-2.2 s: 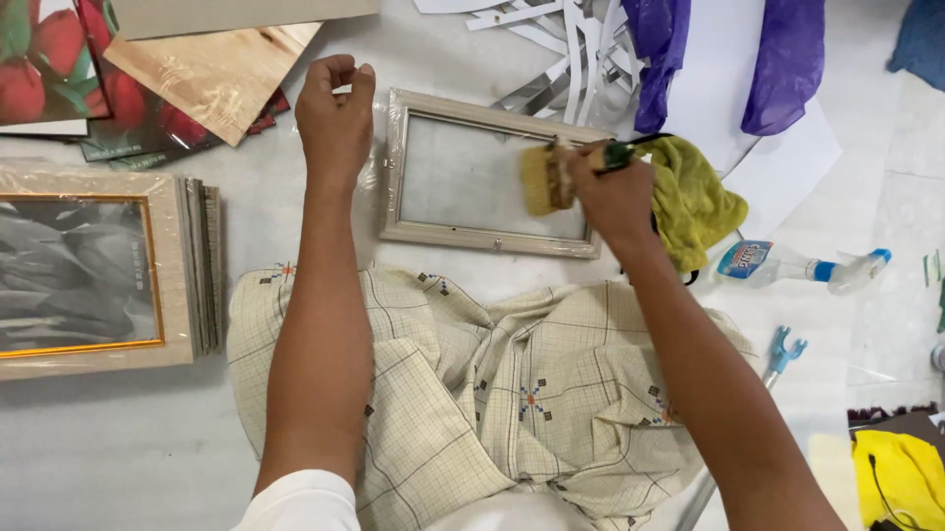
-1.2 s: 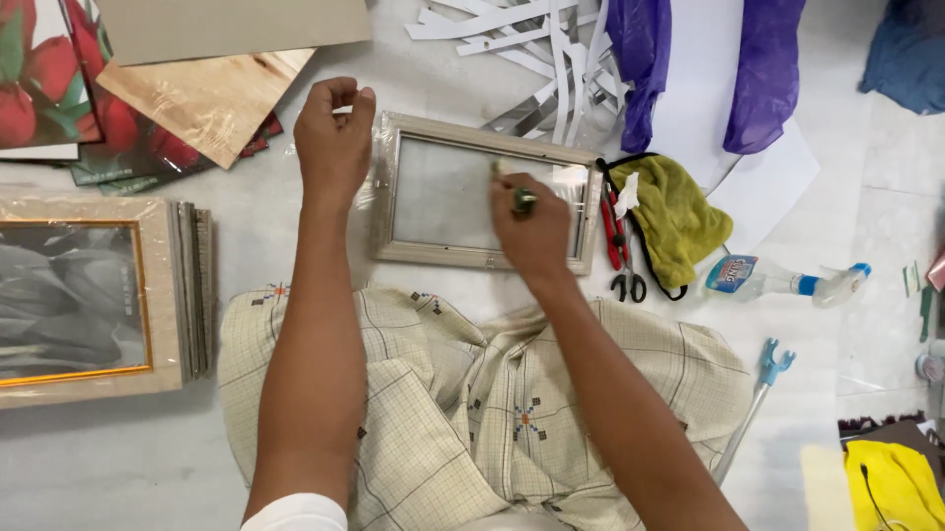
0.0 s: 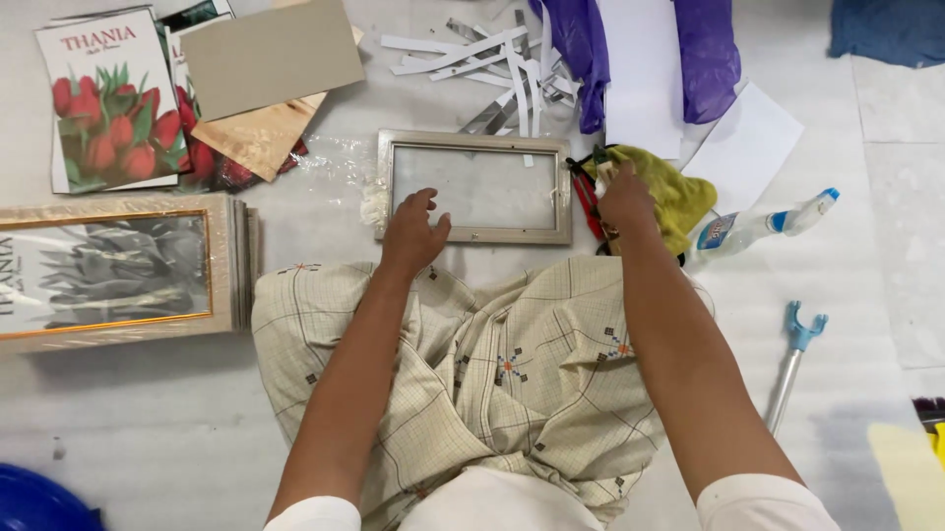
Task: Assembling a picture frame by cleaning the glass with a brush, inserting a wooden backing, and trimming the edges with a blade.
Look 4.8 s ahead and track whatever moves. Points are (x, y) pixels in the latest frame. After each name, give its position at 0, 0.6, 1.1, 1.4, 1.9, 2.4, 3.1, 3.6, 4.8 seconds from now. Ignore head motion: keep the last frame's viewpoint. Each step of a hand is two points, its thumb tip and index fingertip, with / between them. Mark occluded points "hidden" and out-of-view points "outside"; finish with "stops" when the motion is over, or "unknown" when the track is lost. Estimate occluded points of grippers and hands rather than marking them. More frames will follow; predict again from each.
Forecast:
paintbrush with green-tipped handle: (604, 174) (629, 219) stops
grey-backed card insert: (273, 59) (273, 59) (273, 59) (273, 59) (273, 59) (273, 59) (358, 20) (561, 64) (496, 151)
left hand: (445, 217)/(433, 194) (468, 253)/(454, 235) (541, 295)/(525, 293) (534, 316)/(522, 311) (473, 204)/(466, 190) (373, 88)/(368, 84) (400, 72)/(407, 70) (542, 172)/(547, 141) (474, 196)/(464, 157)
right hand: (613, 193)/(626, 170) (552, 224)/(553, 204) (476, 268)/(478, 228) (489, 285)/(485, 253) (515, 198)/(519, 187) (495, 182)/(495, 180) (495, 176)/(495, 174) (567, 111)/(562, 105) (561, 194)/(572, 200)

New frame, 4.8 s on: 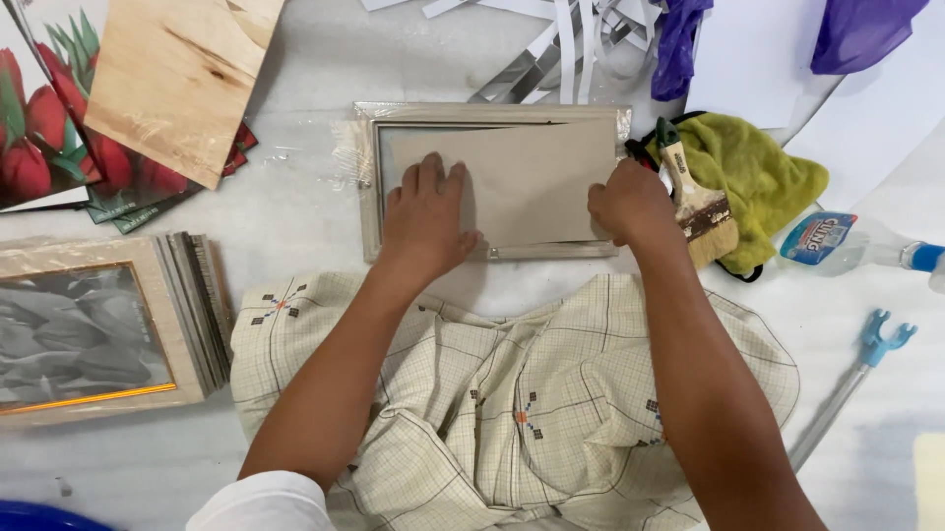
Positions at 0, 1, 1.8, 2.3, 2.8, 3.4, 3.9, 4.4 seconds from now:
grey-backed card insert: (502, 184) (499, 178) (498, 178) (507, 174) (505, 170) (509, 172) (509, 134) (509, 112)
left hand: (474, 234)/(457, 168) (450, 226)/(449, 138) (457, 206)/(414, 140) (482, 213)/(435, 164) (475, 204)/(422, 169) (448, 181)/(410, 164) (439, 161)/(442, 120) (328, 119)/(419, 105)
right hand: (599, 197)/(615, 196) (572, 224)/(606, 185) (571, 205)/(606, 168) (574, 185)/(618, 154) (572, 185)/(608, 161) (573, 187)/(606, 164) (610, 149)/(647, 102) (652, 145)/(634, 137)

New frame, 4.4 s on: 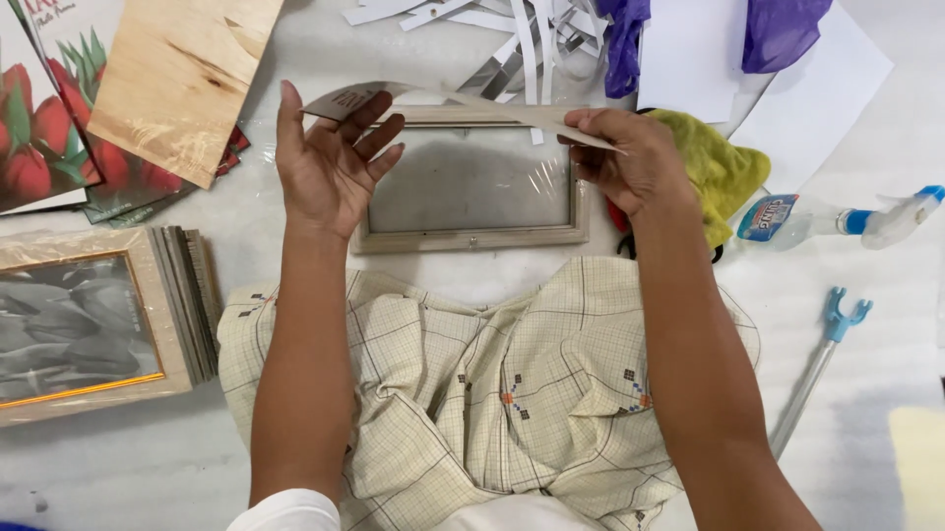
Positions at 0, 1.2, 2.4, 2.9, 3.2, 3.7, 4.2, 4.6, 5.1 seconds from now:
grey-backed card insert: (465, 106) (479, 132) (462, 162) stops
left hand: (280, 97)/(371, 90) (383, 158)/(376, 130) (367, 165)/(373, 99) (436, 213)/(414, 133) (434, 214)/(415, 131) (418, 200)/(409, 129) (410, 172)/(385, 117) (398, 193)/(396, 135) (265, 157)/(244, 161)
right hand: (588, 123)/(573, 117) (595, 108)/(593, 91) (526, 155)/(537, 108) (513, 191)/(524, 126) (518, 193)/(525, 124) (535, 194)/(532, 125) (520, 195)/(535, 122) (520, 194)/(520, 104) (500, 178)/(510, 117)

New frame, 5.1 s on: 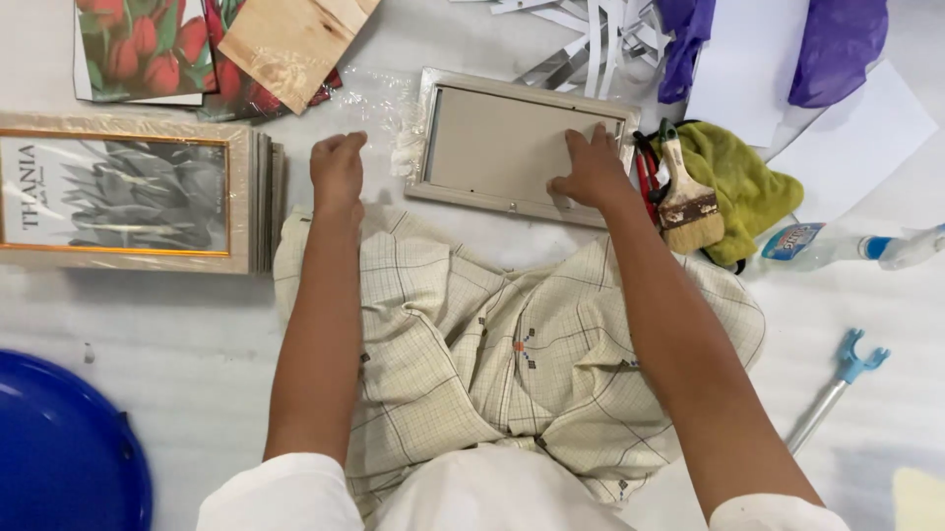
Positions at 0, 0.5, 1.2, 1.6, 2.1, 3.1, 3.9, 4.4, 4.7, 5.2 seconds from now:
clear plastic film: (366, 111) (366, 111) (366, 111) (366, 111) (356, 107) (515, 146) (522, 136) (517, 129) (522, 135) (516, 146)
left hand: (359, 132)/(340, 136) (345, 114)/(321, 133) (353, 127)/(303, 130) (360, 124)/(301, 113) (372, 123)/(305, 103) (529, 215)/(552, 168) (439, 159)/(378, 77) (426, 157)/(409, 111) (413, 135)/(412, 119) (414, 137)/(419, 133)
right hand: (552, 184)/(570, 134) (550, 177)/(568, 134) (550, 175)/(566, 138) (550, 175)/(565, 139) (552, 175)/(567, 141) (590, 102)/(574, 123) (599, 162)/(606, 184) (615, 159)/(617, 162) (576, 153)/(586, 131) (591, 167)/(606, 157)

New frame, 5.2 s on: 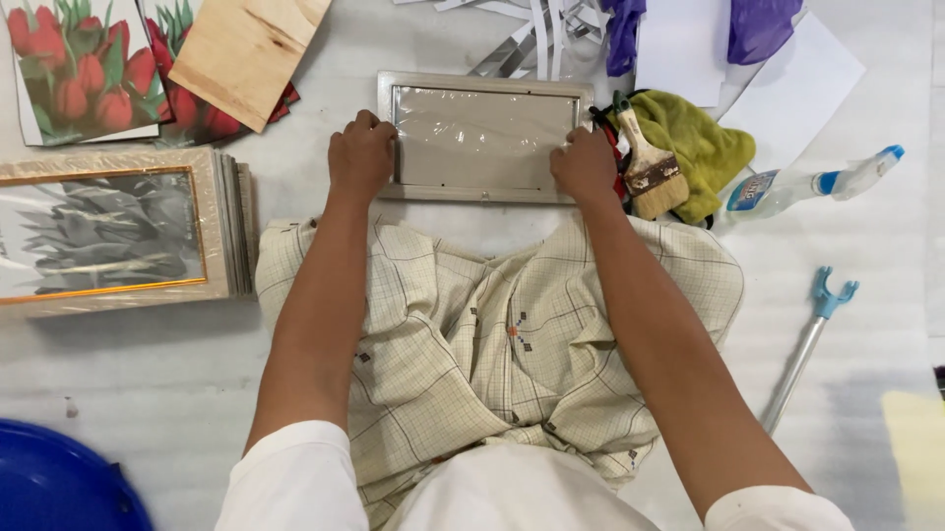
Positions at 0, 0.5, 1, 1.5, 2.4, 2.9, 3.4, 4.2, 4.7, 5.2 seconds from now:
beige picture frame with glass: (484, 137) (481, 142) (477, 143) (478, 140) (477, 145) (477, 146) (475, 146) (477, 151) stops
left hand: (386, 143)/(390, 139) (388, 147)/(388, 144) (389, 156)/(386, 144) (386, 158)/(383, 131) (431, 185)/(422, 140) (437, 188)/(426, 134) (438, 188)/(426, 135) (330, 109)/(309, 124) (292, 107)/(289, 117) (381, 146)/(357, 130)
right hand: (558, 154)/(571, 143) (568, 131)/(586, 155) (551, 144)/(600, 118) (494, 169)/(518, 121) (495, 176)/(518, 114) (482, 186)/(503, 125) (478, 183)/(504, 126) (475, 174)/(507, 118) (481, 176)/(507, 126) (492, 157)/(514, 114)

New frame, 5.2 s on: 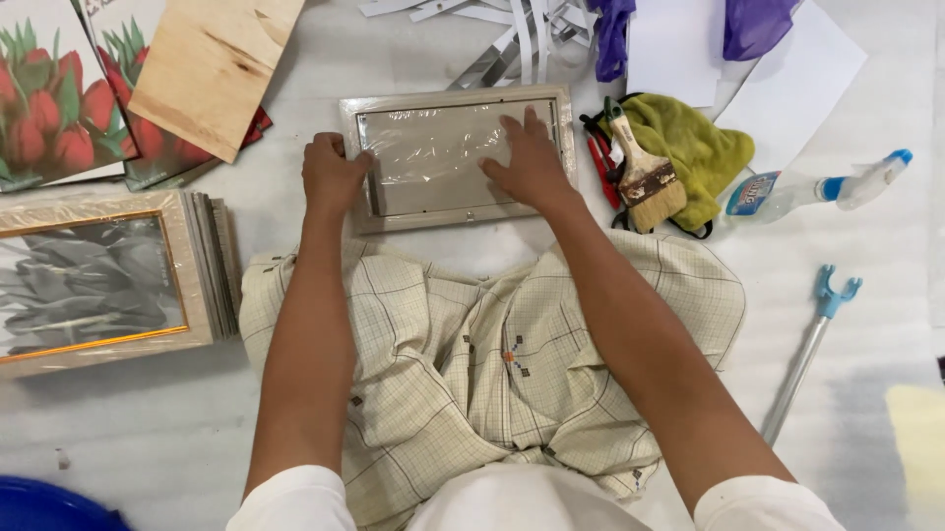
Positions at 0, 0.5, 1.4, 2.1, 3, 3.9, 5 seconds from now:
beige picture frame with glass: (459, 158) (473, 173) (473, 173) (473, 173) (473, 173) (473, 173) (493, 194)
plywood backing board: (214, 62) (214, 62) (233, 64) (239, 54) (226, 57) (496, 134) (421, 165)
left hand: (366, 157)/(339, 141) (278, 126)/(283, 136) (254, 118)/(220, 150) (252, 117)/(207, 149) (264, 105)/(205, 108) (396, 191)/(401, 146) (314, 176)/(305, 160)
right hand: (483, 165)/(503, 118) (561, 202)/(571, 172) (526, 194)/(533, 163) (522, 196)/(530, 167) (519, 195)/(529, 166) (581, 119)/(578, 98) (565, 156)/(584, 137)

